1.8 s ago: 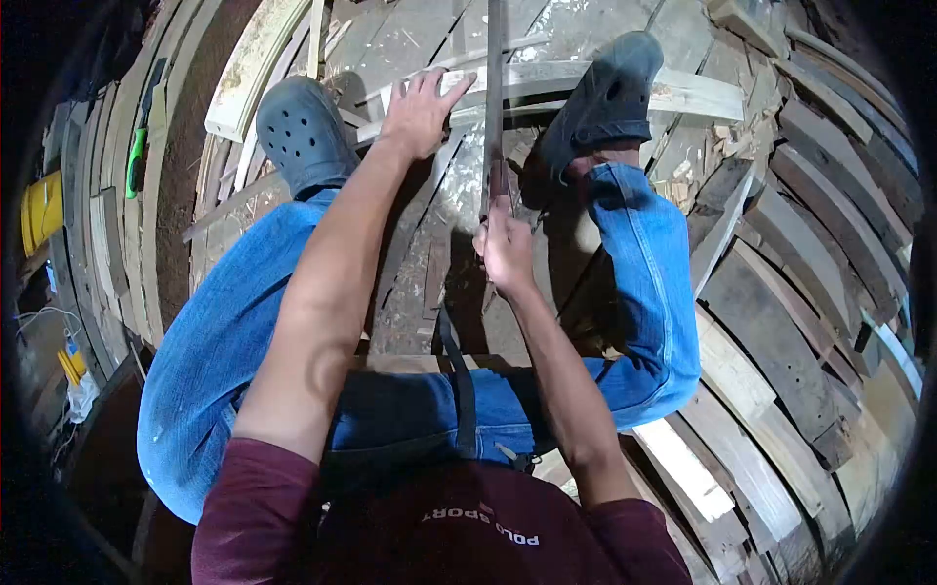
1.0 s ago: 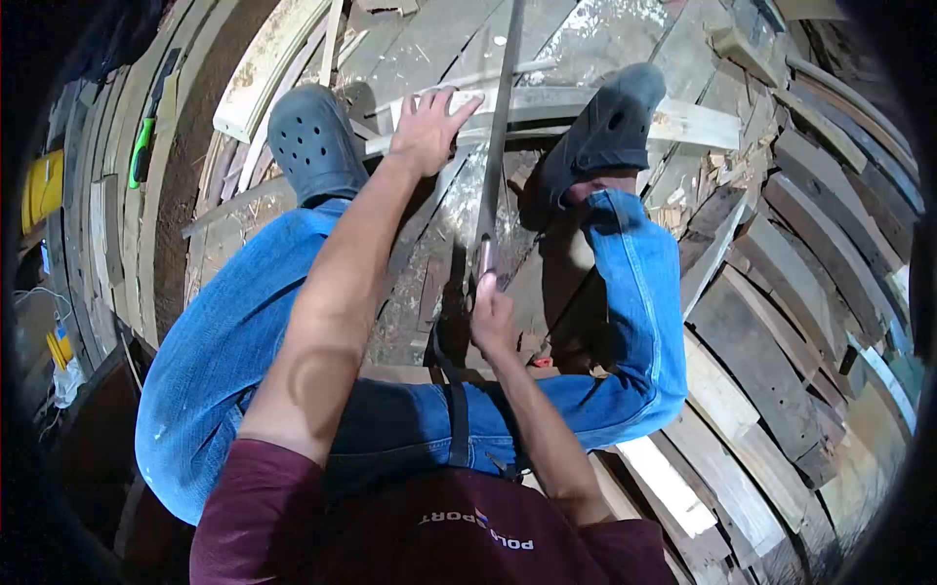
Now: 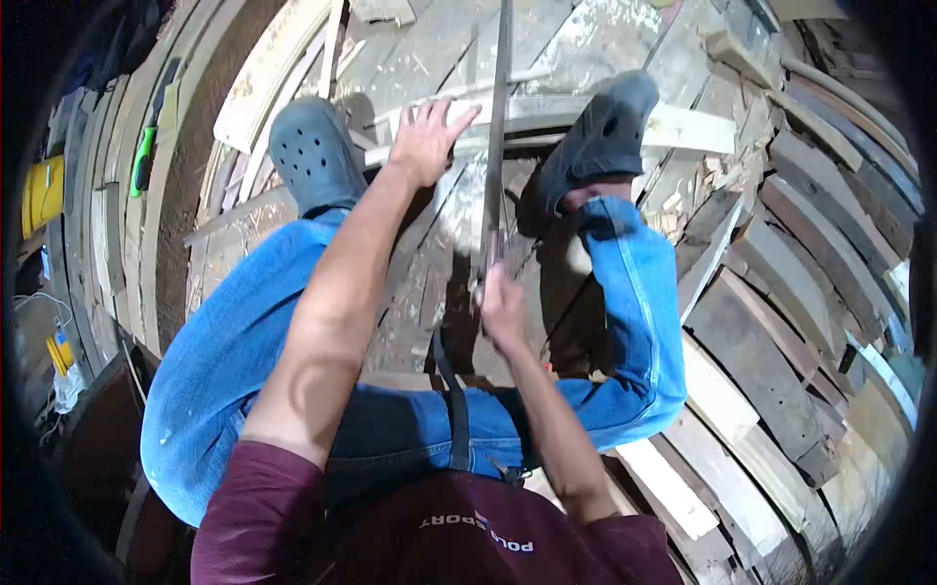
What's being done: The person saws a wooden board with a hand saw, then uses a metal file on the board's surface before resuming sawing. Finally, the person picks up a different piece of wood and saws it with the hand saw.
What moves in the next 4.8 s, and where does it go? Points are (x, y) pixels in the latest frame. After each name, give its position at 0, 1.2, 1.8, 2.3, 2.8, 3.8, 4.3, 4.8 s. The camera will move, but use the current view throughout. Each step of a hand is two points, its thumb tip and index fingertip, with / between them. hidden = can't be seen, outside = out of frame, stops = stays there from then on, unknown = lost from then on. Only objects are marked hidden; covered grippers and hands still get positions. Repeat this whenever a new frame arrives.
hand saw with reddish-brown handle: (493, 173) (589, 217) (551, 204) (565, 204) (548, 207) (533, 213) (535, 201) (523, 194)
left hand: (445, 154)/(477, 106) (469, 148)/(469, 124) (466, 140)/(467, 119) (469, 145)/(469, 125) (470, 147)/(460, 140) (483, 154)/(477, 131) (484, 152)/(490, 135) (486, 155)/(488, 133)
right hand: (495, 261)/(482, 304) (539, 333)/(534, 355) (516, 334)/(521, 356) (521, 350)/(532, 348) (505, 344)/(508, 362) (498, 350)/(509, 363) (498, 352)/(507, 369) (494, 348)/(503, 370)

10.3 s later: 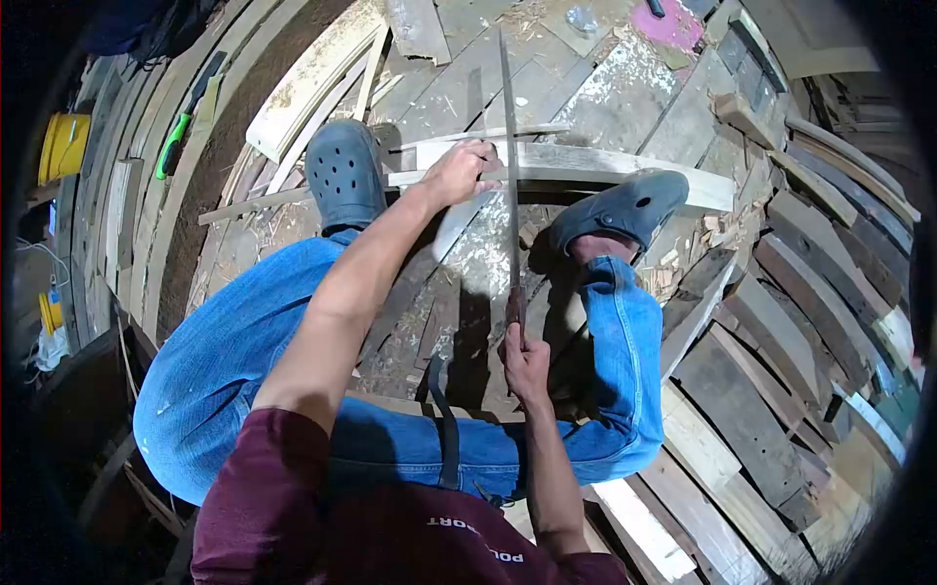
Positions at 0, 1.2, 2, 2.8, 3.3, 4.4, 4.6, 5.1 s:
hand saw with reddish-brown handle: (514, 219) (534, 214) (537, 224) (753, 288) (688, 166) (698, 185) (698, 195) (599, 257)
long thin wooden strip: (410, 178) (420, 178) (420, 203) (435, 184) (470, 190) (454, 196) (452, 194) (430, 192)
pale wooden board: (568, 162) (568, 162) (568, 162) (568, 162) (568, 162) (580, 182) (582, 180) (565, 181)
left hand: (494, 186)/(494, 167) (490, 198)/(509, 145) (487, 224)/(494, 173) (503, 196)/(494, 180) (536, 224)/(544, 156) (519, 222)/(521, 162) (516, 222)/(519, 163) (512, 224)/(513, 163)
right hand: (509, 326)/(502, 352) (532, 326)/(528, 351) (523, 361)/(514, 377) (712, 441)/(699, 467) (691, 246)/(695, 273) (719, 309)/(726, 340) (717, 356)/(719, 392) (557, 365)/(546, 382)

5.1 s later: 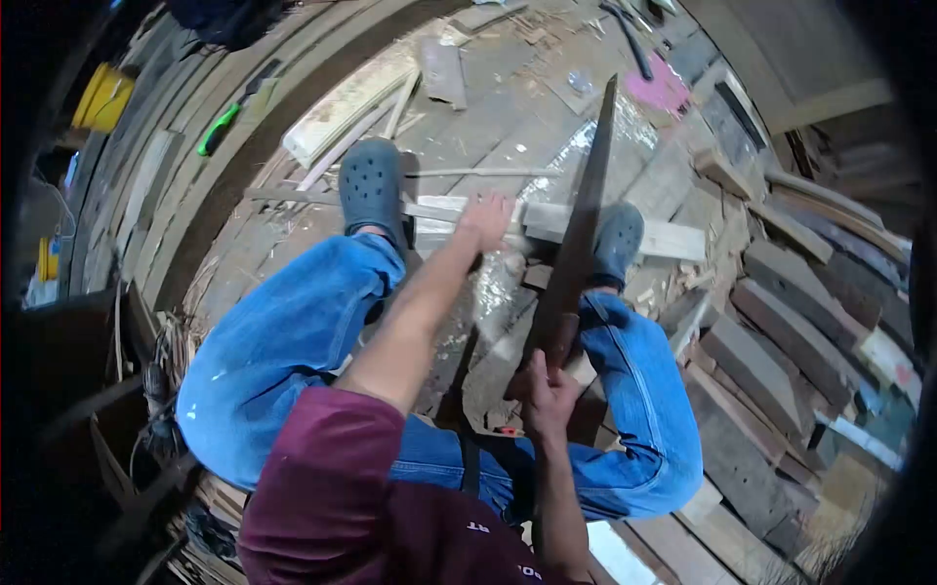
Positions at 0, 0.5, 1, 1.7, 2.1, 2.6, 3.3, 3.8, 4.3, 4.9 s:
hand saw with reddish-brown handle: (574, 263) (546, 242) (544, 240) (540, 247) (539, 246) (536, 254) stops
left hand: (504, 249)/(509, 196) (514, 251)/(515, 196) (514, 250)/(517, 197) (514, 247)/(515, 197) (514, 247)/(516, 196) (517, 222)/(511, 196) stops
right hand: (534, 357)/(524, 375) (524, 328)/(515, 357) (533, 321)/(518, 354) (535, 323)/(516, 353) (532, 322)/(515, 354) (525, 325)/(509, 358) (524, 333)/(509, 363) (525, 327)/(511, 362) stops

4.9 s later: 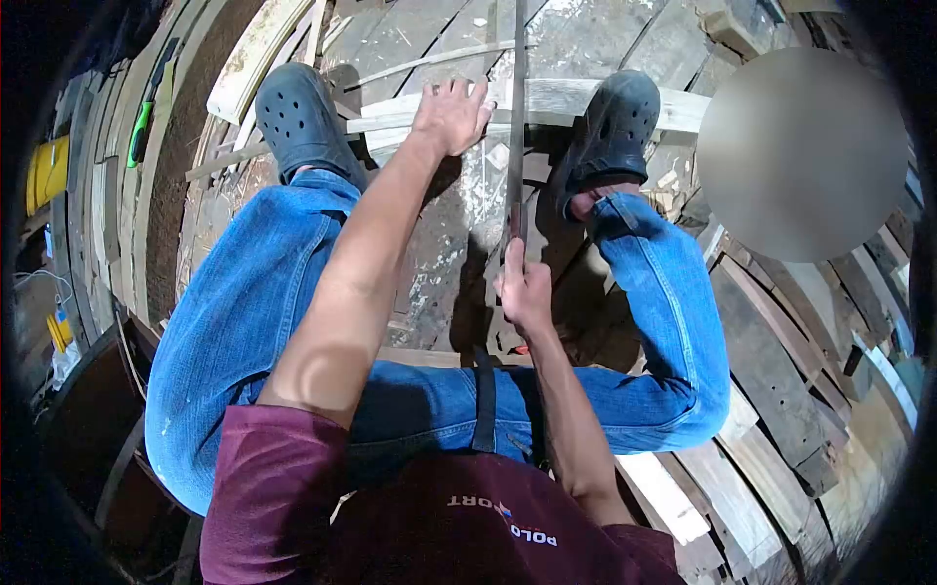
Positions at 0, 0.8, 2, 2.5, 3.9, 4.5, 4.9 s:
hand saw with reddish-brown handle: (517, 146) (519, 144) (525, 142) (519, 120) (519, 96) (539, 124) (544, 125)
long thin wooden strip: (403, 120) (401, 120) (401, 119) (399, 97) (402, 91) (393, 142) (402, 163)
left hand: (488, 106)/(479, 77) (489, 113)/(479, 85) (482, 141)/(480, 79) (464, 116)/(470, 56) (463, 107)/(452, 54) (420, 165)/(375, 132) (413, 188)/(367, 156)
right hand: (514, 237)/(501, 281) (516, 241)/(507, 287) (511, 259)/(518, 271) (502, 241)/(507, 251) (499, 236)/(510, 244) (501, 240)/(513, 244) (505, 233)/(513, 234)

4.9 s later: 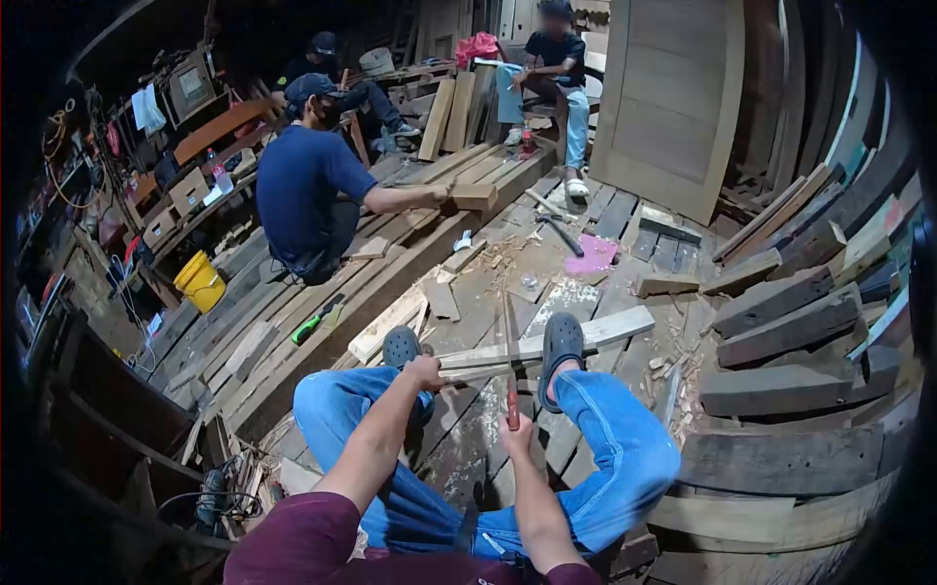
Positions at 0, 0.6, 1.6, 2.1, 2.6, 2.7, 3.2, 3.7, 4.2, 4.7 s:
left hand: (454, 382)/(436, 372) (475, 388)/(460, 375) (482, 381)/(486, 354) (483, 382)/(486, 354) (483, 380)/(486, 352) (483, 382)/(486, 354) (484, 382)/(487, 352) (482, 382)/(486, 353) (484, 382)/(487, 353) (477, 370)/(473, 358)

